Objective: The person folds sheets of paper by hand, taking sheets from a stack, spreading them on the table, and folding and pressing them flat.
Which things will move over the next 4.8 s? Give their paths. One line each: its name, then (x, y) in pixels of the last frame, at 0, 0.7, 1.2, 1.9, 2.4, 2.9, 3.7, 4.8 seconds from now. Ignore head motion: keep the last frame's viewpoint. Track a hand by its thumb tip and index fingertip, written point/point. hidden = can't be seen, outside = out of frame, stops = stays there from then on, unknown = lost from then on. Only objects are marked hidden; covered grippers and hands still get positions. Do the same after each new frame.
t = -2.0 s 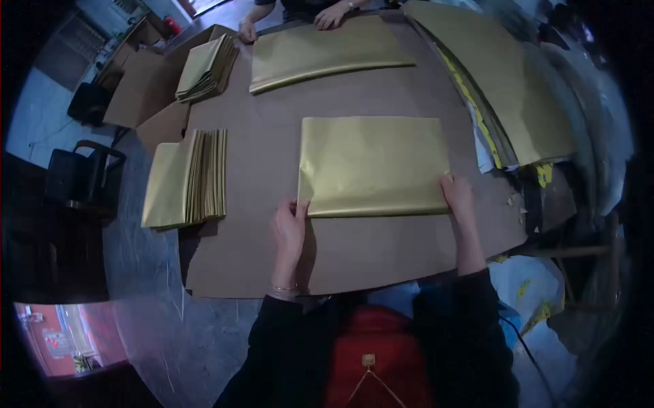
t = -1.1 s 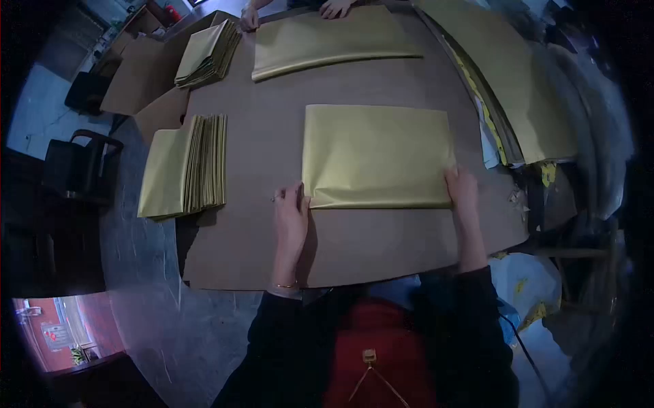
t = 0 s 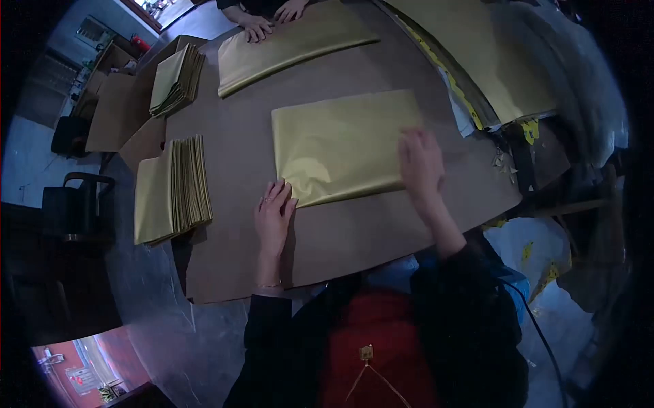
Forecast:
folded gold paper sheet: (347, 146) (355, 148) (352, 148) (352, 150) (352, 157) (355, 158) (352, 168) (322, 211)
right hand: (401, 144)/(404, 131) (342, 229)/(345, 199) (424, 203)/(433, 180) (313, 226)/(303, 201) (292, 186)/(285, 175) (272, 138)/(270, 118) (333, 250)/(312, 235) (377, 227)/(364, 201)

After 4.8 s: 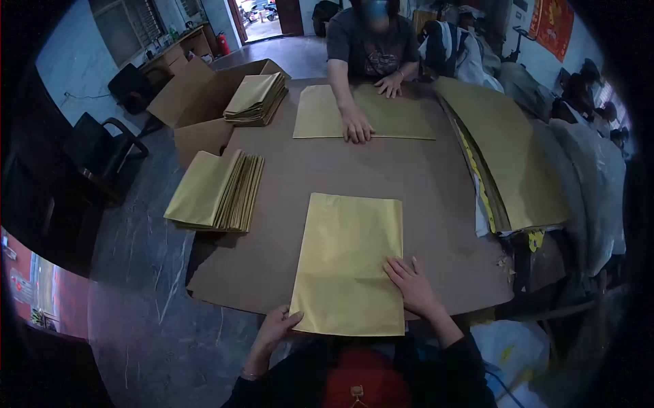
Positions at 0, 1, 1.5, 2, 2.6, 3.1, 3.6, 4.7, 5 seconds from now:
folded gold paper sheet: (350, 263) (356, 276) (357, 239) (351, 245) stops
left hand: (301, 313)/(302, 312) (348, 292)/(358, 274) (304, 255)/(306, 256) (307, 268)/(298, 264) (308, 266)/(300, 265) (305, 266)/(299, 264) (345, 273)/(340, 252) (345, 275)/(334, 249) (346, 274)/(333, 250)
right hand: (390, 290)/(386, 266) (404, 293)/(394, 279) (402, 252)/(408, 241) (403, 252)/(400, 243) (404, 258)/(403, 246) stops

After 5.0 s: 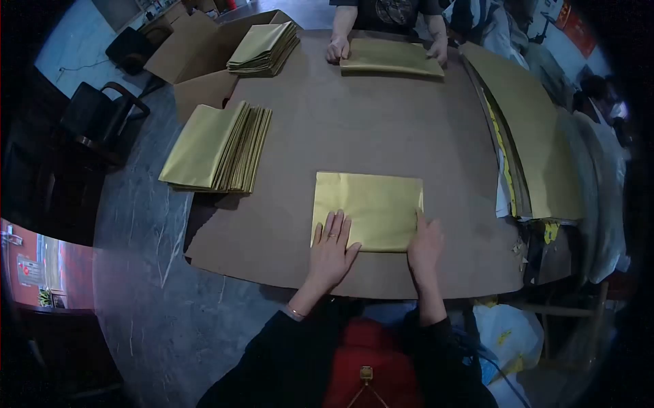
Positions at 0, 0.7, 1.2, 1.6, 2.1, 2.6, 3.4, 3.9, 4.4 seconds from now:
left hand: (358, 244)/(346, 217) (359, 244)/(345, 216) (362, 247)/(345, 216) (362, 246)/(345, 215) (363, 246)/(346, 216) (362, 246)/(346, 215) (362, 248)/(345, 217) (360, 247)/(345, 217) (379, 228)/(377, 201)
right hand: (421, 231)/(420, 212) (421, 233)/(423, 212) (436, 231)/(440, 222) (428, 246)/(424, 252) (422, 250)/(426, 247) (424, 251)/(428, 248) (403, 247)/(419, 227) (385, 212)/(393, 190) (392, 209)/(408, 188)

